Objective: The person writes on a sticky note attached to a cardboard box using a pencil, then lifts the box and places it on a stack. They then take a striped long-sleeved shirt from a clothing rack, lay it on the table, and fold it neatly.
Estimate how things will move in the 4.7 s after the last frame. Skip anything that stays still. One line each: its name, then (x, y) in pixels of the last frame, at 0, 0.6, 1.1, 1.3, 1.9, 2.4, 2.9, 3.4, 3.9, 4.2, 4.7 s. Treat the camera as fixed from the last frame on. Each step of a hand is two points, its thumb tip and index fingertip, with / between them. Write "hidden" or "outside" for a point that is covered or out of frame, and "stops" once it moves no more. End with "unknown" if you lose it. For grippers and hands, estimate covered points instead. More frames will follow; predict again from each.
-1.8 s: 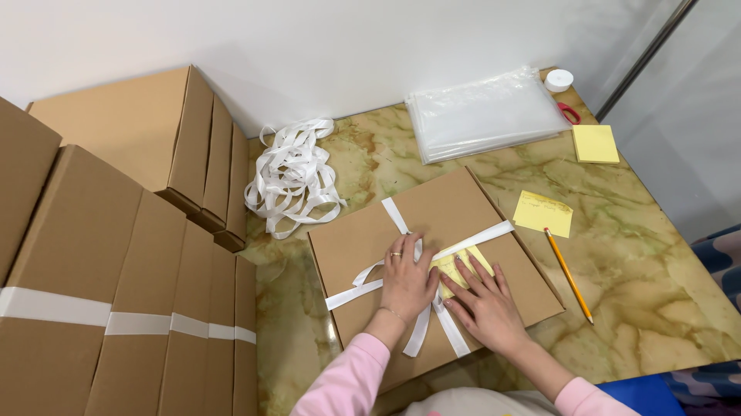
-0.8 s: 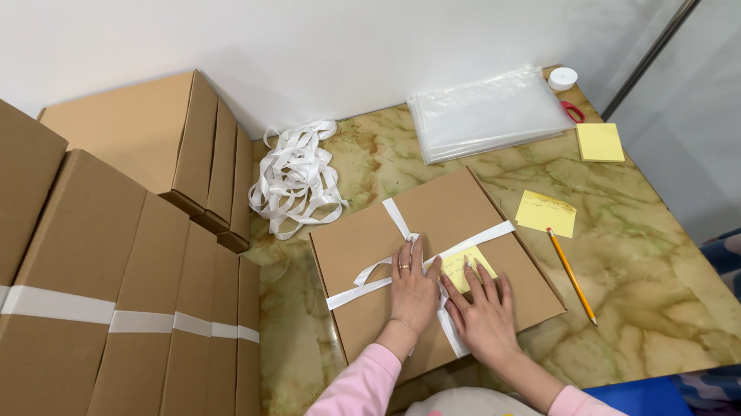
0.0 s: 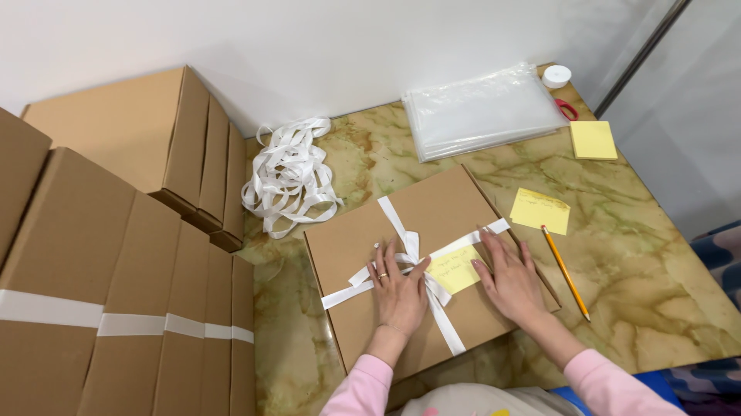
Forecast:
cardboard box with white ribbon bow: (431, 273) (425, 270) (424, 273) (428, 277) (549, 374) hidden hidden hidden outside outside outside
yellow sticky note with handwriting: (455, 269) (456, 264) (454, 259) (463, 265) (625, 327) hidden hidden hidden outside outside outside
left hand: (422, 279)/(428, 262) (325, 330)/(337, 322) (326, 344)/(320, 317) (319, 364)/(312, 326) outside unknown
right hand: (471, 262)/(482, 233) (543, 259)/(530, 273) (548, 282)/(551, 276) (564, 294)/(563, 285) outside unknown

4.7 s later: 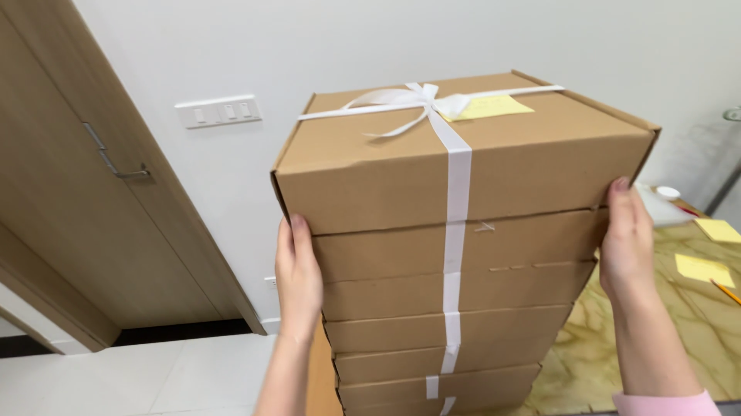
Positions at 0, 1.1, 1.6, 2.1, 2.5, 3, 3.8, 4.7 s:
cardboard box with white ribbon bow: (457, 156) (603, 114) (603, 114) (603, 114) (603, 114) (603, 114) hidden hidden
yellow sticky note with handwriting: (486, 107) (464, 100) hidden hidden hidden hidden hidden hidden
left hand: (295, 219)/(318, 222) (651, 405)/(659, 402) outside (640, 343)/(640, 336) (578, 289)/(577, 284) (525, 290)/(522, 283) (546, 293)/(543, 289) outside
right hand: (621, 181)/(599, 170) outside outside outside outside (704, 270)/(685, 272) outside outside

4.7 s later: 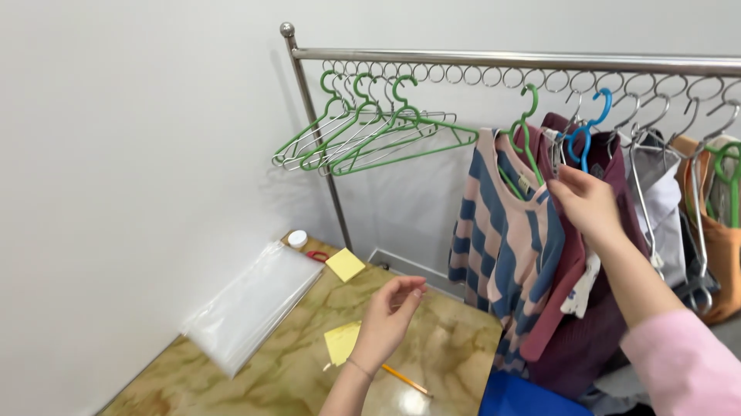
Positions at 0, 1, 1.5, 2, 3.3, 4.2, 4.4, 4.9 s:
pink and blue striped long-sleeved shirt: (507, 237) (551, 290) (560, 347) (513, 410) (463, 318) outside outside outside
green plastic hanger: (523, 156) (580, 225) (595, 295) (589, 289) (415, 151) stops
left hand: (417, 290)/(425, 284) (555, 300)/(562, 281) (658, 413)/(616, 407) (531, 348)/(521, 359) (432, 250)/(420, 274) outside outside outside
right hand: (550, 183)/(559, 168) (589, 235)/(579, 228) (601, 296)/(601, 304) (545, 256)/(553, 268) (431, 160)/(440, 155) outside outside outside

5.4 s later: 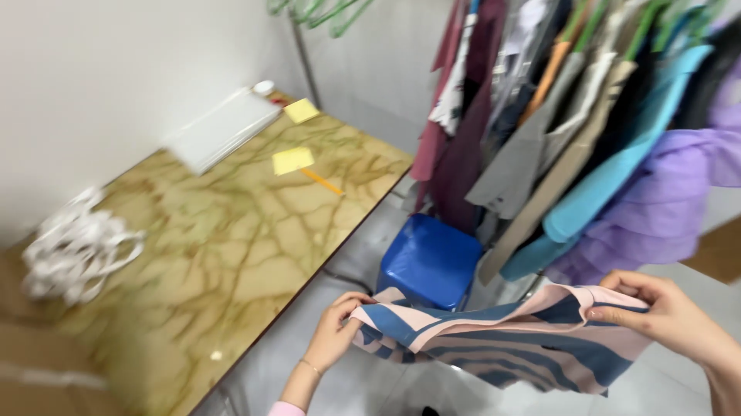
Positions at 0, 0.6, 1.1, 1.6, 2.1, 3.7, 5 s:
pink and blue striped long-sleeved shirt: (498, 341) (393, 351) (365, 382) (349, 396) (338, 391) (214, 172) (232, 224)
left hand: (364, 313)/(371, 319) (251, 406)/(288, 394) outside outside outside outside (186, 353)/(186, 349)
right hand: (589, 316)/(598, 311) (503, 292)/(455, 276) (436, 302)/(393, 287) (440, 323)/(396, 303) (431, 293)/(416, 277) (251, 23)/(260, 25) (271, 229)/(264, 227)

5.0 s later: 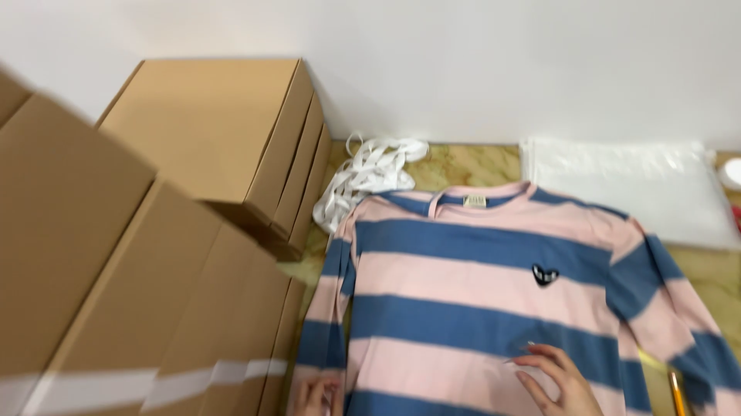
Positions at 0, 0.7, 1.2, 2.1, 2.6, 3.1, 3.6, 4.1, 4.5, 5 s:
pink and blue striped long-sleeved shirt: (486, 306) (489, 345) (491, 352) (484, 369) (481, 359) (503, 360) (492, 352) outside (509, 359) (511, 353)
left hand: (338, 384)/(340, 382) outside outside outside outside outside outside outside outside (388, 318)/(391, 311)
right hand: (521, 375)/(515, 361) outside outside outside outside outside outside outside outside outside

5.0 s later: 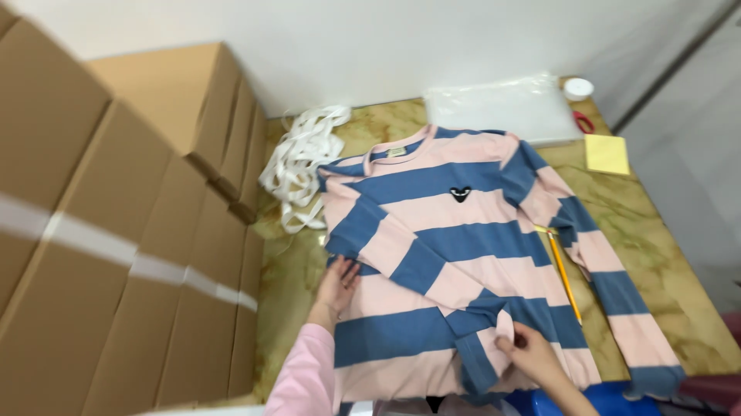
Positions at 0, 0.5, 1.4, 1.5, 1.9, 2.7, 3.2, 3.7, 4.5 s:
pink and blue striped long-sleeved shirt: (446, 260) (434, 261) (433, 249) (433, 243) (428, 211) (429, 235) (433, 230) (437, 265) (441, 289)
left hand: (342, 255)/(345, 253) (338, 255)/(327, 251) (331, 250)/(331, 244) (326, 235)/(325, 232) (330, 182)/(333, 174) (311, 204)/(306, 216) (317, 188)/(317, 199) (312, 271)/(313, 270) (349, 260)/(351, 243)
right hand: (498, 340)/(497, 329) (627, 359)/(688, 366) (493, 237)/(487, 234) (504, 197)/(503, 191) (496, 147)/(510, 137) (525, 172)/(539, 180) (526, 167)/(541, 172) (576, 233)/(574, 230) (514, 236)/(510, 219)

